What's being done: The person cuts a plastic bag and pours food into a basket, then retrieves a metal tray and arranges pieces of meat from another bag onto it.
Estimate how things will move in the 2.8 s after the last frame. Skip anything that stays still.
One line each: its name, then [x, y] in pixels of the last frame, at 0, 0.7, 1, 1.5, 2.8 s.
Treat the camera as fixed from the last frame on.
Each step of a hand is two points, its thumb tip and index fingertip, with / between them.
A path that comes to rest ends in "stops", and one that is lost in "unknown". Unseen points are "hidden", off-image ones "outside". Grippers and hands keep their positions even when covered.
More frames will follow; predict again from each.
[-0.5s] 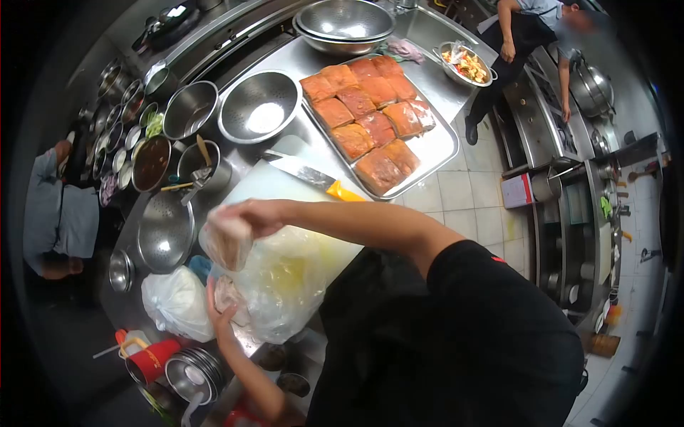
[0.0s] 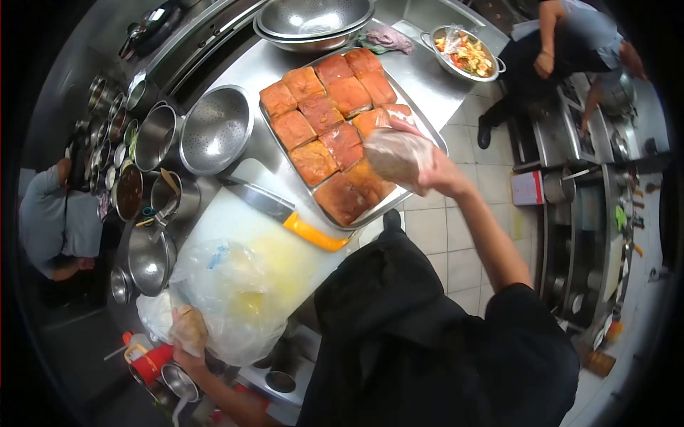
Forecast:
pork belly piece: [397, 157] [447, 125] [448, 128] [442, 133] [447, 188]
pork belly piece: [189, 329] [451, 124] [442, 135] [433, 144] [416, 206]
clear plastic bag: [232, 297] [232, 297] [232, 297] [232, 297] [269, 331]
left hand: [174, 336]/[175, 309] [419, 181]/[392, 135] [417, 172]/[411, 132] [408, 185]/[394, 146] [281, 323]/[262, 319]
right hand: [417, 179]/[389, 125] [439, 162]/[426, 146] [444, 158]/[434, 141] [444, 159]/[432, 143] [289, 333]/[274, 336]

